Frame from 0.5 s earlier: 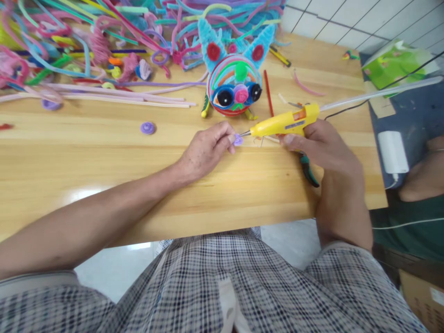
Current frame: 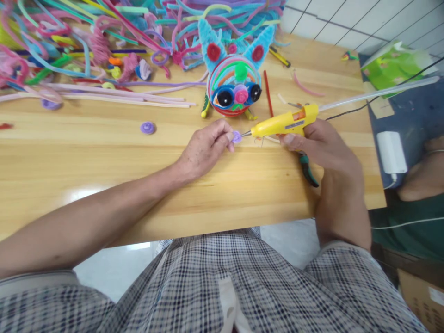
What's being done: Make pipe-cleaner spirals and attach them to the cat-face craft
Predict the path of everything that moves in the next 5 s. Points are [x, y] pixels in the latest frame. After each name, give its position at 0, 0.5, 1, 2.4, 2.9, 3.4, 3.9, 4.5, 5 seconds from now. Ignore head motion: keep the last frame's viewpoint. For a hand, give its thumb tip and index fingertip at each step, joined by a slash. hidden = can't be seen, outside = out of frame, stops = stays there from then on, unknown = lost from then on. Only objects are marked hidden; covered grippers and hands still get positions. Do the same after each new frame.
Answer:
yellow hot glue gun: [290, 121] [300, 115] [291, 120] [290, 122] [340, 111] [367, 104] stops
right hand: [281, 137]/[286, 145] [290, 132]/[293, 141] [279, 138]/[282, 144] [278, 139]/[277, 140] unknown

